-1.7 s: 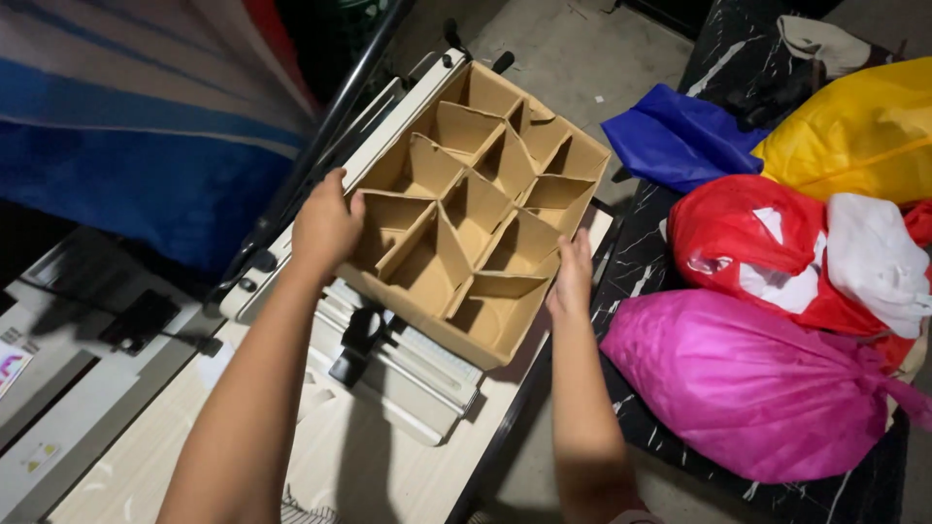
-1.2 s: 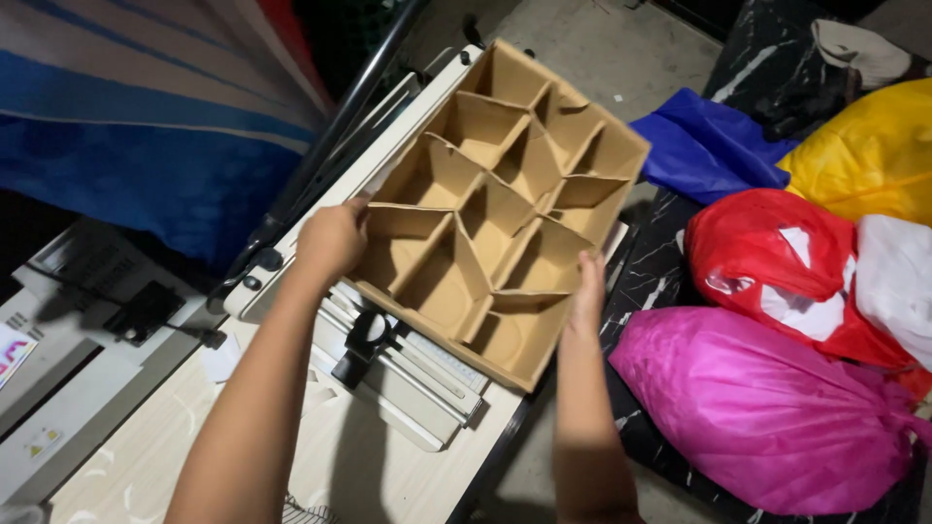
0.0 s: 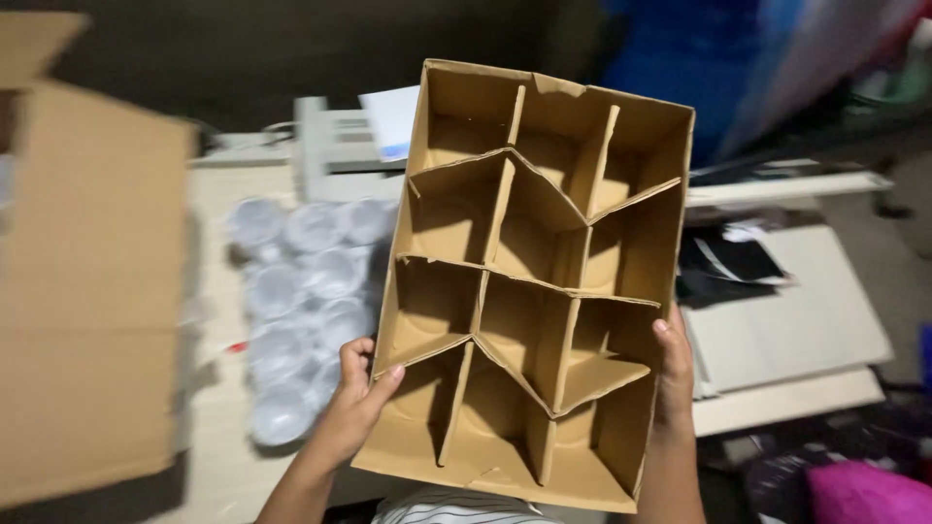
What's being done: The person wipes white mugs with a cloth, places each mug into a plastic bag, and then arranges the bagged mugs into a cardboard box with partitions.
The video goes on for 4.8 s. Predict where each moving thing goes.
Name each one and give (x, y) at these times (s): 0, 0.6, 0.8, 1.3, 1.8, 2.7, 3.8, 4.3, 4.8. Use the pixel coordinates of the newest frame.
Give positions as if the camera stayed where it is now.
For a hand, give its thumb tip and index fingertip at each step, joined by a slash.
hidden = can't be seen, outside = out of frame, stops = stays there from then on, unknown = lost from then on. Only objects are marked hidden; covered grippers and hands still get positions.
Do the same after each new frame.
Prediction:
cardboard tray with partitions: (527, 284) (282, 244) (188, 220) outside outside outside outside outside outside
left hand: (396, 367)/(379, 345) (35, 478)/outside outside outside outside outside outside outside outside
right hand: (660, 322)/(650, 280) (489, 252)/(475, 236) (451, 219)/(453, 200) outside/(9, 138) outside outside (34, 8)/outside (36, 12)/outside (40, 13)/outside

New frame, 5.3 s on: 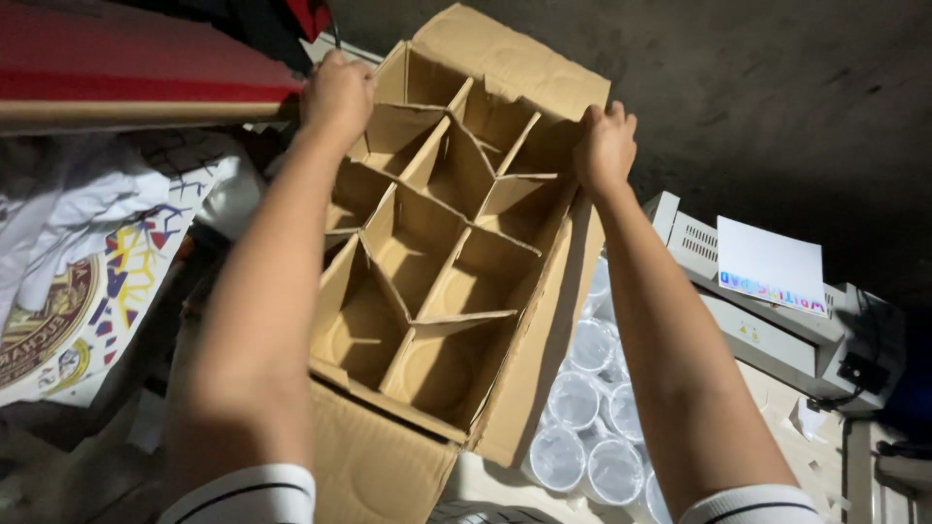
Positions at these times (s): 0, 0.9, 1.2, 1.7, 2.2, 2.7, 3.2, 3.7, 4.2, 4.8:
cardboard tray with partitions: (430, 240) (407, 245) (410, 244) (408, 239) (402, 239) (386, 254) (383, 260) (375, 280) (372, 282) (371, 254)
left hand: (370, 86)/(369, 82) (469, 90)/(463, 66) (489, 100)/(490, 78) (470, 86)/(466, 64) (306, 164)/(308, 118) (318, 234)/(284, 173) (318, 271)/(276, 206) (361, 325)/(318, 249) (386, 316)/(345, 245) (402, 307)/(371, 249)
right hand: (592, 136)/(588, 123) (584, 136)/(579, 117) (581, 128)/(583, 117) (584, 129)/(580, 119) (563, 125)/(564, 121) (437, 288)/(440, 216) (422, 337)/(420, 254) (396, 436)/(384, 328) (433, 301)/(447, 259) (469, 254)/(493, 216)

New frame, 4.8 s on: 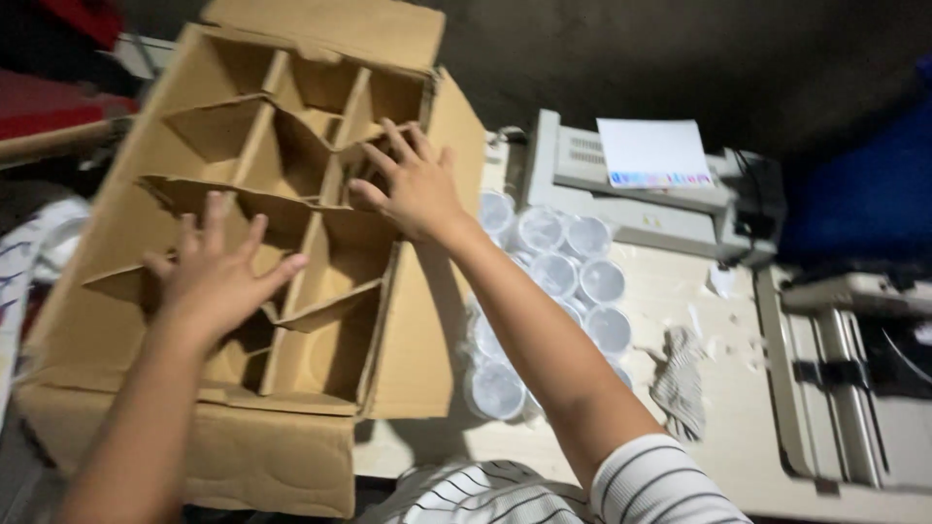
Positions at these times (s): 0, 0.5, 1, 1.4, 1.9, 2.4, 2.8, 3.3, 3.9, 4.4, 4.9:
cardboard tray with partitions: (255, 218) (290, 217) (436, 261) stops
white mug in plastic wrap: (617, 378) (617, 378) (617, 378) (616, 390) (614, 392) (619, 395) (635, 399) (698, 300) (666, 264) (693, 269) (693, 269)
white mug in plastic wrap: (559, 372) (559, 372) (559, 372) (559, 372) (559, 372) (559, 372) (559, 372) (575, 394) (630, 411) (739, 343) (701, 280)
left hand: (303, 260)/(259, 216) (282, 264)/(235, 212) (636, 395)/(633, 354) (619, 389)/(623, 360) (620, 386)/(623, 362) (618, 382)/(622, 363) (620, 392)/(619, 369) (591, 421)/(587, 420) (623, 453)/(627, 440) (734, 372)/(734, 376) (544, 357)/(521, 325)
right hand: (355, 191)/(372, 148) (548, 289)/(561, 252) (633, 371)/(655, 345) (622, 376)/(615, 364) (622, 382)/(610, 370) (630, 380)/(621, 371) (646, 384)/(640, 378) (712, 295)/(707, 293) (685, 258)/(681, 259) (753, 346)/(746, 343) (722, 290)/(715, 286)

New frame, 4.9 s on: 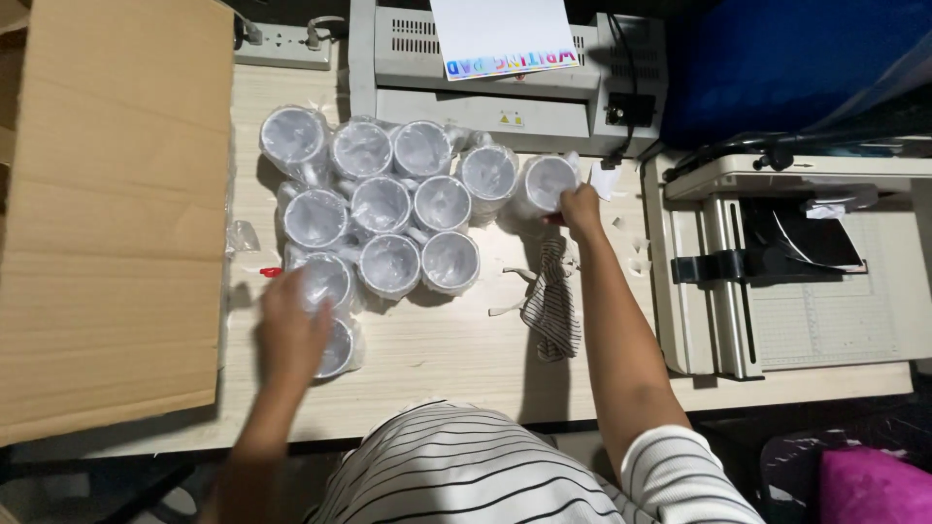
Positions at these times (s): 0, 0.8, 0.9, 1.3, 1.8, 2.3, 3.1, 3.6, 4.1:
white ceramic mug: (333, 348) (406, 372) (440, 361) (549, 283) (526, 254) (451, 214) (421, 205) (428, 203) (432, 203)
clear plastic bag: (333, 348) (406, 372) (441, 361) (544, 279) (523, 254) (452, 214) (422, 208) (429, 207) (433, 209)
left hand: (329, 301)/(301, 269) (380, 362)/(377, 371) (412, 347)/(413, 337) (471, 297)/(464, 273) (468, 296)/(457, 264) (458, 277)/(412, 220) (439, 248)/(366, 190) (389, 224)/(383, 205) (389, 233)/(382, 220)
right hand: (565, 194)/(564, 191) (412, 369)/(416, 330) (456, 355)/(445, 331) (570, 279)/(567, 274) (547, 248)/(546, 254) (469, 203)/(470, 209) (449, 177)/(457, 178) (465, 194)/(464, 204) (468, 218)/(472, 217)

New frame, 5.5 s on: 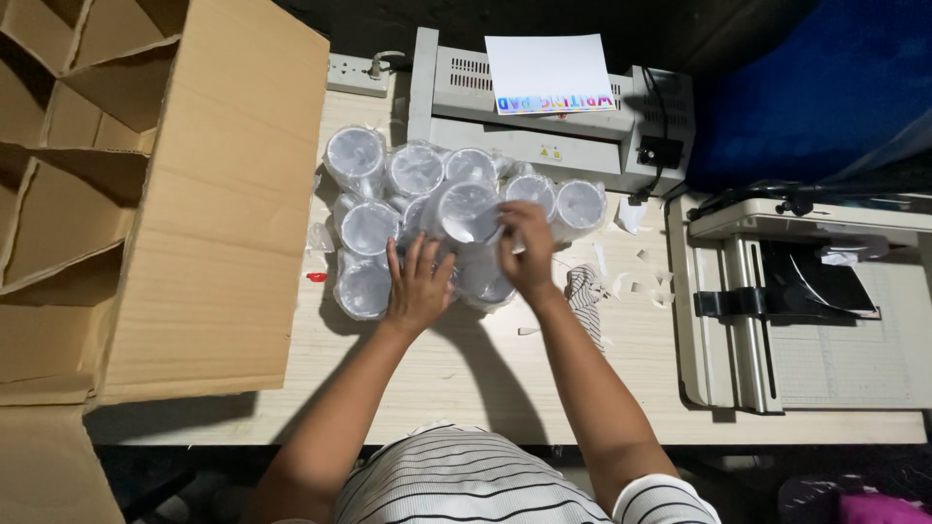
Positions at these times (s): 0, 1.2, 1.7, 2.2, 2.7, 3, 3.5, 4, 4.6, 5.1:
white ceramic mug: (469, 217) (470, 218) (467, 217) (465, 221) (465, 227) (486, 214) (526, 236) (493, 243) (505, 258) (542, 259)
clear plastic bag: (466, 221) (467, 229) (463, 245) (457, 255) (450, 260) (435, 232) (427, 183) (445, 190) stops
striped cloth: (585, 303) (585, 303) (585, 303) (585, 303) (585, 303) (585, 303) (585, 303) (585, 303) (606, 310) (703, 257)
left hand: (450, 283)/(450, 257) (449, 192)/(451, 183) (441, 243)/(432, 238) (447, 280)/(437, 270) (436, 280)/(434, 275) (430, 262)/(431, 254) (406, 232)/(405, 217) (494, 294)/(461, 239) (516, 289)/(484, 224) (538, 293)/(522, 229)
right hand: (513, 228)/(504, 217) (483, 202)/(480, 183) (495, 245)/(497, 225) (511, 221)/(510, 218) (460, 203)/(463, 191) (504, 190)/(501, 185) (548, 212)/(545, 211) (503, 222)/(513, 218) (563, 317)/(591, 288) (640, 285)/(642, 274)

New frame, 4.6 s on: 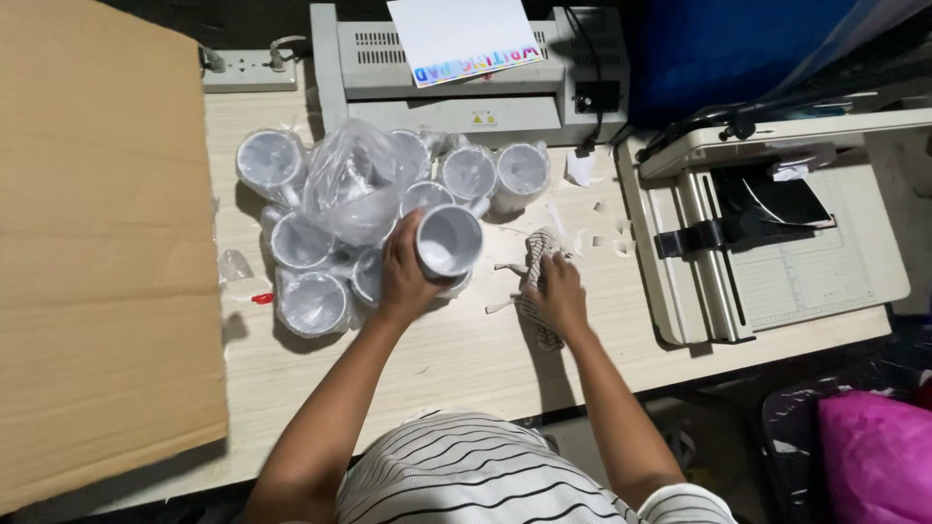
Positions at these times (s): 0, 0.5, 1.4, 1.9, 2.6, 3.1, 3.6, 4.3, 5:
white ceramic mug: (446, 243) (481, 237) (500, 215) (498, 227) (518, 206) (502, 213) (500, 220) (498, 215) (474, 209)
striped cloth: (540, 284) (590, 221) (490, 313) (549, 248) (509, 276) (481, 296) (505, 303) (522, 294) hidden
left hand: (463, 273)/(411, 213) (483, 273)/(447, 212) (495, 249)/(522, 249) (432, 207)/(465, 207) (446, 192)/(440, 167) (483, 218)/(435, 147) (469, 214)/(441, 148) (454, 234)/(433, 153) (445, 196)/(401, 164)
right hand: (525, 288)/(548, 253) (584, 246)/(586, 233) (537, 247)/(501, 214) (461, 280)/(462, 236) (489, 247)/(491, 224) (507, 254)/(492, 212) (540, 252)/(504, 210) (512, 293)/(486, 225) (455, 252)/(444, 221)

